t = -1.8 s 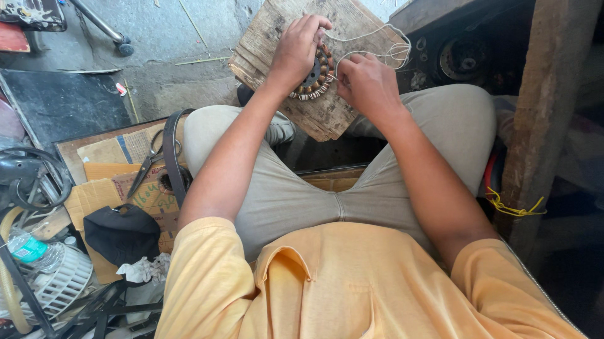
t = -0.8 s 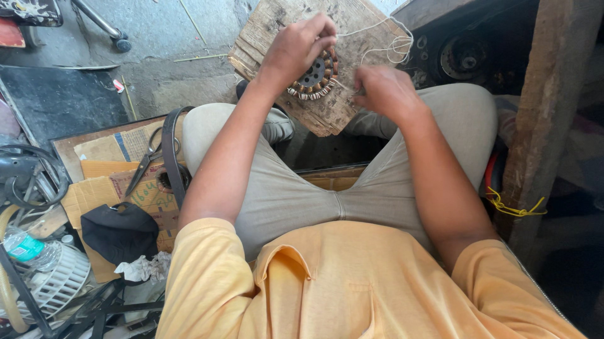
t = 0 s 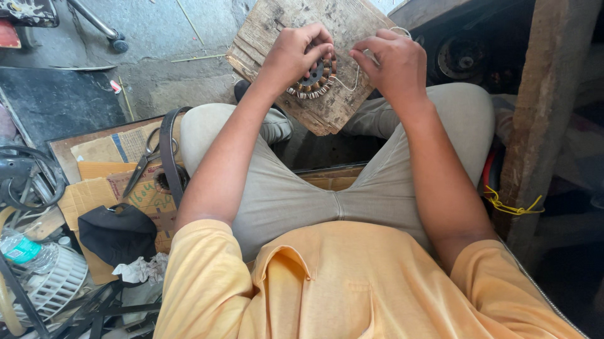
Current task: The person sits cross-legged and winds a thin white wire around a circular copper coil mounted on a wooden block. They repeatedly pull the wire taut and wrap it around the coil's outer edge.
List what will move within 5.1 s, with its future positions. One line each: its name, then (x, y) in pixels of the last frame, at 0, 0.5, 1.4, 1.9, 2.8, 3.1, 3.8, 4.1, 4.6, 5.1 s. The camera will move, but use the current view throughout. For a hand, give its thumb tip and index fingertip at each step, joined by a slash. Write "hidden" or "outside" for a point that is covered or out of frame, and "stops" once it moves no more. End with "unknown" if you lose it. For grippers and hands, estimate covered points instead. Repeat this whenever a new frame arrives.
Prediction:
thin white string: (357, 75) (394, 43) stops
left hand: (331, 48)/(330, 48) (335, 58)/(334, 45) (329, 77)/(327, 68) (330, 82)/(327, 74) (323, 73)/(324, 67) (322, 73)/(323, 67) (323, 73)/(324, 66) (327, 72)/(326, 64) (329, 70)/(331, 66) (315, 60)/(310, 52)
right hand: (351, 54)/(357, 50) (342, 67)/(342, 63) (350, 85)/(348, 79) (351, 85)/(349, 79) (340, 84)/(342, 78) (341, 86)/(341, 79) (340, 87)/(341, 81) (340, 87)/(341, 80) (341, 86)/(341, 79) (341, 83)/(347, 79)

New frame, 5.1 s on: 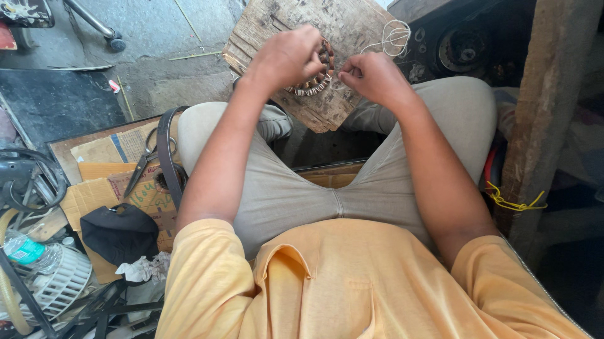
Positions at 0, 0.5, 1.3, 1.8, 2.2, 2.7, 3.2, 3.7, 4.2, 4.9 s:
thin white string: (392, 39) (296, 64) (336, 80) (311, 62) (264, 56) (332, 77) (333, 78) (293, 56) (333, 73) (282, 41)
left hand: (313, 56)/(307, 48) (77, 12)/outside (316, 75)/(308, 68) (290, 45)/(283, 48) (32, 11)/outside (317, 75)/(313, 60) (315, 71)/(313, 64) outside (311, 74)/(306, 61) outside/(204, 4)
right hand: (339, 79)/(346, 74) (346, 73)/(351, 70) (340, 72)/(347, 73) (342, 70)/(348, 75) (347, 63)/(355, 79) (344, 52)/(338, 71) (341, 56)/(335, 74) (346, 51)/(343, 73) (351, 40)/(341, 67) (336, 67)/(337, 78)

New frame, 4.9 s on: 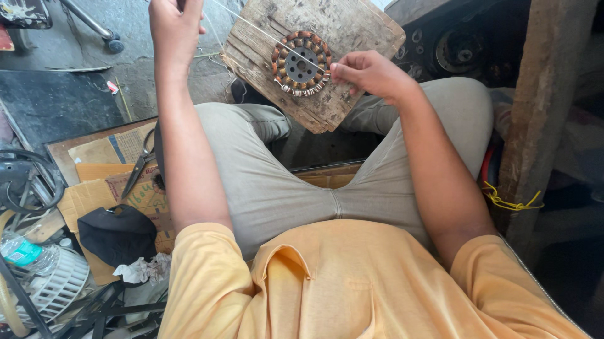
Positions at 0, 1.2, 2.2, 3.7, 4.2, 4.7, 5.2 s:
thin white string: (278, 41) (267, 53) (248, 53) (247, 53) (247, 54) (320, 72) (318, 72)
left hand: outside/(201, 5) (221, 1)/(217, 11) (321, 76)/(320, 68) (322, 78)/(319, 66) (322, 75)/(319, 65) (312, 68)/(309, 57) (304, 68)/(301, 65)
right hand: (332, 68)/(334, 78) (327, 75)/(331, 69) (332, 80)/(335, 71) stops

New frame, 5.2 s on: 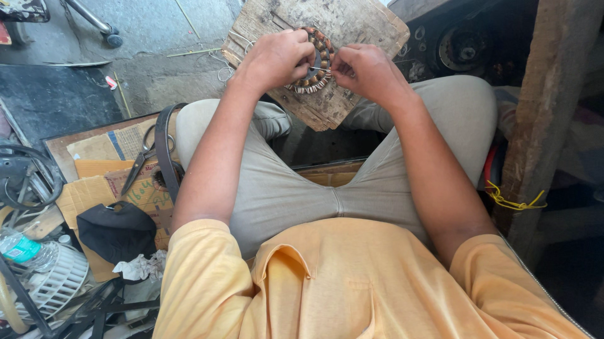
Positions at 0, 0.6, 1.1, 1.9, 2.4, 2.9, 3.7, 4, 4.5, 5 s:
thin white string: (320, 69) (319, 66) (320, 66) (314, 68) (355, 46) (376, 30) (356, 10) (353, 42) (380, 30) (364, 22)
left hand: (306, 64)/(303, 61) (308, 60)/(307, 56) (312, 62)/(307, 54) (297, 62)/(282, 58) (255, 14)/(255, 26) outside (241, 19)/(240, 19) (282, 31)/(276, 28) (278, 29)/(276, 28) (303, 36)/(300, 36)
right hand: (336, 76)/(338, 68) (331, 73)/(336, 66) (328, 70)/(335, 65) (331, 65)/(328, 57) (408, 6)/(397, 23) (441, 36)/(454, 24) (476, 4)/(459, 21) (378, 34)/(388, 7) (467, 10)/(460, 5) (416, 0)/(409, 17)

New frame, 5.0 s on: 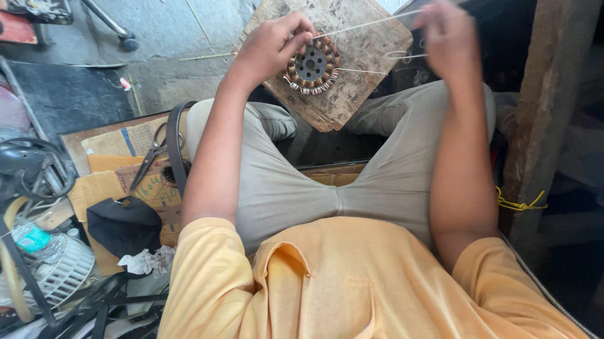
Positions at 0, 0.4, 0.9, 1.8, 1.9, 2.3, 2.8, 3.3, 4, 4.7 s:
thin white string: (373, 23) (378, 52) (361, 54) (346, 80) (350, 81) (349, 73) (338, 78) (345, 82) stops
left hand: (311, 36)/(308, 35) (322, 53)/(318, 45) (319, 60)/(314, 59) (354, 49)/(341, 49) (355, 50)/(340, 52) (337, 47)/(333, 48) (332, 80)/(332, 72) (334, 77)/(330, 73) (343, 89)/(328, 74) (323, 101)/(327, 35)
right hand: (426, 2)/(418, 19) (328, 49)/(318, 42) (392, 35)/(409, 50) (353, 67)/(353, 47) (356, 61)/(356, 48) (358, 66)/(361, 63) (346, 83)/(346, 79) (355, 86)/(357, 84) (356, 74)/(361, 73) (355, 79)/(358, 77)

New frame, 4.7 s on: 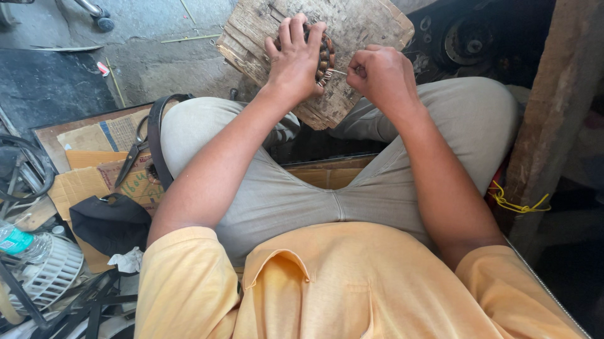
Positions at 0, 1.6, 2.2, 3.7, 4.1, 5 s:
thin white string: (339, 73) (334, 75) (335, 76) (304, 59) (328, 68) (307, 55)
left hand: (319, 93)/(322, 24) (322, 65)/(322, 57) (298, 29)/(294, 25) unknown
right hand: (351, 71)/(354, 69) (346, 76)/(345, 70) (345, 75)/(347, 70) (338, 76)/(342, 72) (338, 77)/(343, 73) (344, 69)/(348, 83)

